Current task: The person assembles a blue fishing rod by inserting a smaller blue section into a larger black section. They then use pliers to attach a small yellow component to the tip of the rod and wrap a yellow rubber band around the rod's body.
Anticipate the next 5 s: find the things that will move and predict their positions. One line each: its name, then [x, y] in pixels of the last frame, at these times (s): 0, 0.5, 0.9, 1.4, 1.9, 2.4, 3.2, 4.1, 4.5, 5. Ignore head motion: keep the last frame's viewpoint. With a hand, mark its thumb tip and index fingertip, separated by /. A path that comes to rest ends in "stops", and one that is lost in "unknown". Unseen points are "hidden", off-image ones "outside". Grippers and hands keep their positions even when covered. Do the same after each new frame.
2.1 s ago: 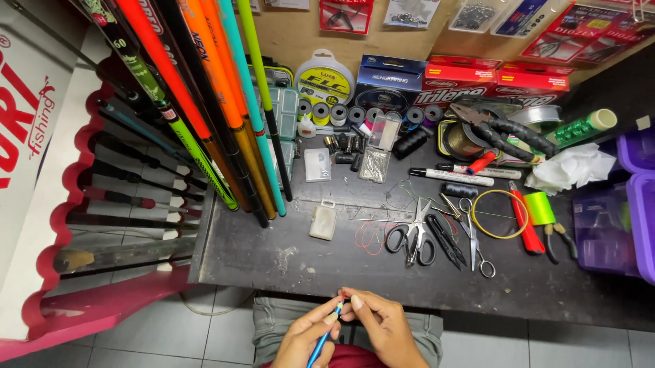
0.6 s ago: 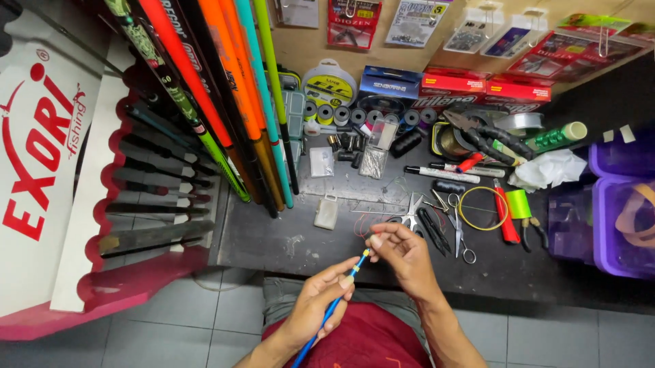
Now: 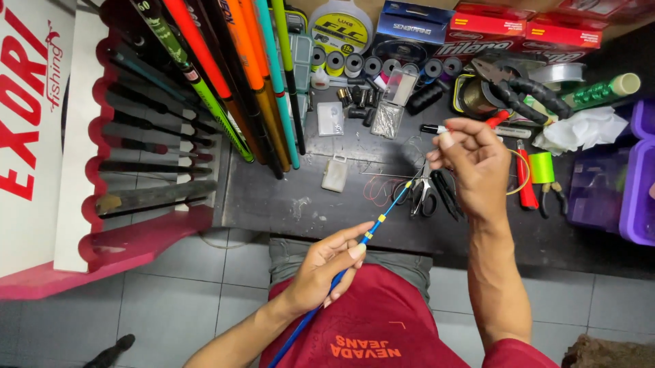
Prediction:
blue telescopic fishing rod: [333, 281] [331, 284] [329, 283] [331, 285] [328, 279] [344, 270] [332, 262] [319, 233] [321, 230] [316, 234]
left hand: [358, 248]/[373, 222] [359, 237]/[373, 210] [359, 231]/[365, 200] [362, 239]/[367, 217] [345, 217]/[353, 200] [389, 191]/[385, 174] [359, 197]/[361, 190] [346, 155]/[351, 149] [347, 158]/[348, 157] [337, 164]/[340, 160]
right hand: [444, 139]/[448, 126] [401, 178]/[402, 156] [386, 196]/[374, 187] [395, 189]/[386, 196] [400, 167]/[391, 172] [396, 169]/[390, 174] [446, 178]/[436, 178] [431, 173]/[426, 172] [464, 190]/[463, 188] [414, 202]/[417, 203]

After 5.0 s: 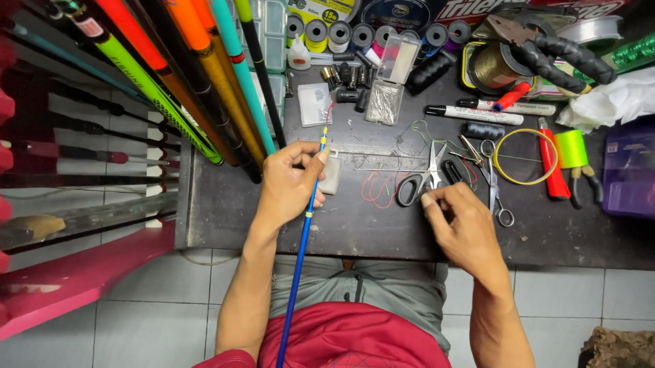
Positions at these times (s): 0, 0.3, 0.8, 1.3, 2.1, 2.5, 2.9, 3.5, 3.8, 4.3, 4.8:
blue telescopic fishing rod: [302, 250] [301, 253] [292, 252] [301, 243] [299, 239] [299, 239] [298, 239] [298, 240] [297, 242] [290, 244] [291, 241]
silver nail clipper: [429, 190] [397, 185] [335, 166] [369, 134] [361, 125] [362, 122] [362, 121] [362, 121] [361, 121] [343, 112] [340, 113]
left hand: [324, 157]/[328, 152] [322, 164]/[327, 161] [313, 162]/[318, 159] [325, 153]/[330, 150] [322, 154]/[327, 151] [322, 154]/[327, 152] [322, 155]/[327, 153] [321, 154]/[326, 152] [320, 154]/[325, 153] [311, 152]/[317, 149] [309, 152]/[314, 148]
right hand: [425, 200]/[429, 201] [402, 182]/[398, 182] [336, 175]/[340, 179] [368, 123]/[370, 125] [357, 132]/[369, 111] [358, 130]/[371, 111] [358, 128]/[372, 112] [359, 126]/[371, 112] [360, 125]/[372, 111] [339, 119]/[351, 106] [336, 119]/[347, 108]

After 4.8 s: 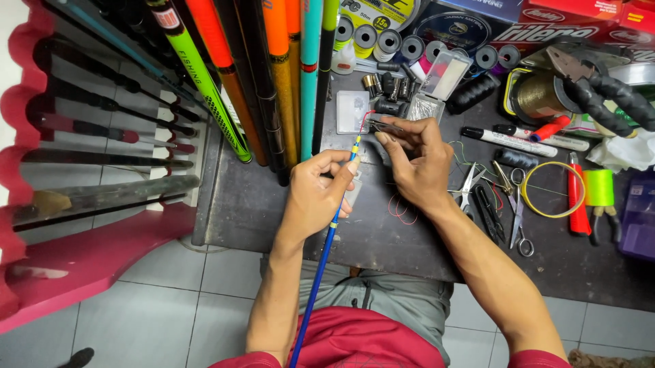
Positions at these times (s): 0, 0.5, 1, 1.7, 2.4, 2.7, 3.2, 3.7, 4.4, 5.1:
blue telescopic fishing rod: [324, 256] [325, 256] [325, 257] [360, 281] [371, 282] stops
silver nail clipper: [385, 127] [386, 127] [386, 127] [460, 198] [457, 208] [450, 208] [446, 208] stops
left hand: [354, 167]/[357, 161] [356, 169]/[358, 162] [356, 171]/[359, 165] [398, 207]/[402, 202] [410, 208]/[416, 197] stops
right hand: [384, 135]/[398, 125] [383, 135]/[397, 125] [386, 135]/[400, 124] [458, 210]/[487, 204] [453, 219]/[479, 214] [449, 218]/[474, 213] [449, 219]/[471, 212] [448, 219]/[471, 213] stops

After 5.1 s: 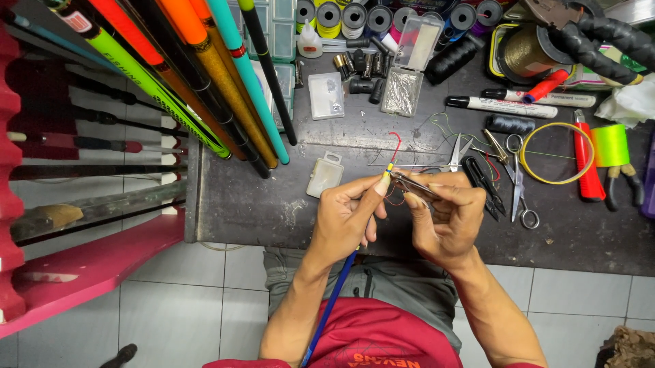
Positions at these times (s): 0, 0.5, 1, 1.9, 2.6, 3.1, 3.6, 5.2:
blue telescopic fishing rod: [346, 268] [346, 268] [342, 265] [319, 255] [315, 256] stops
silver nail clipper: [412, 185] [414, 184] [432, 166] [374, 110] stops
left hand: [383, 188]/[392, 175] [382, 186]/[393, 175] [376, 179]/[388, 171] [343, 169]/[356, 159] [339, 168]/[351, 159] stops
right hand: [413, 197]/[436, 187] [412, 196]/[438, 184] [423, 179]/[459, 163] [375, 123]/[389, 99] [372, 119]/[383, 99] stops

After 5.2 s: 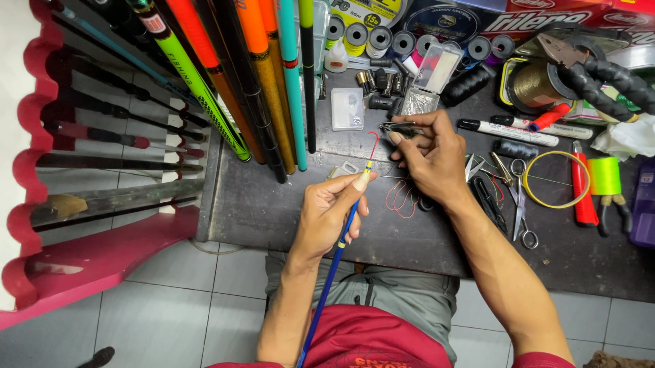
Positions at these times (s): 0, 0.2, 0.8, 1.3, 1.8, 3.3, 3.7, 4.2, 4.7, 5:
blue telescopic fishing rod: [335, 264] [335, 264] [332, 265] [338, 270] [339, 286] [338, 281] [338, 282] [340, 284] [347, 284] [356, 283]
silver nail clipper: [399, 128] [400, 128] [399, 128] [401, 130] [394, 125] [377, 122] [378, 122] [417, 123] [454, 181] [458, 195]
left hand: [364, 180]/[374, 172] [364, 181]/[375, 172] [361, 181]/[372, 171] [371, 195]/[377, 179] [375, 217]/[379, 193] [371, 216]/[375, 190] [373, 215]/[375, 190] [374, 220]/[379, 191] [380, 228]/[394, 186] [392, 208]/[405, 192]
right hand: [396, 134]/[408, 119] [395, 134]/[407, 119] [401, 131]/[412, 120] [408, 135]/[419, 123] [397, 129]/[411, 115] [375, 127]/[390, 113] [376, 127]/[389, 113] [420, 131]/[440, 119] [459, 193]/[482, 182] [462, 207]/[483, 197]

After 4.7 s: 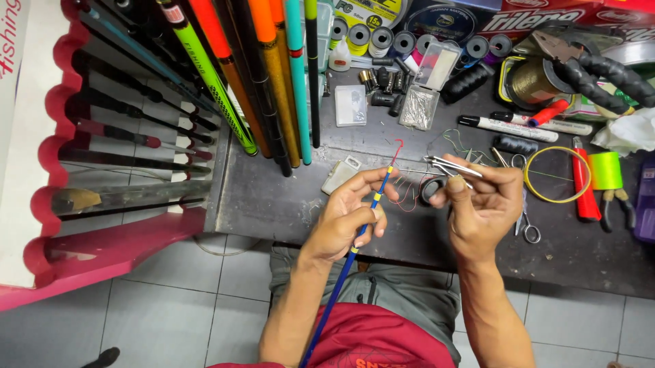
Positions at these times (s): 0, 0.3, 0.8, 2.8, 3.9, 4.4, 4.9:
silver nail clipper: [450, 168] [455, 182] [452, 187] [426, 182] stops
left hand: [379, 214]/[393, 174] [390, 194]/[404, 180] [391, 184]/[406, 184] [394, 187]/[401, 175] [392, 185]/[401, 176] stops
right hand: [455, 179]/[477, 169] [458, 193]/[478, 184] [455, 199]/[475, 190] [426, 193]/[450, 184] stops

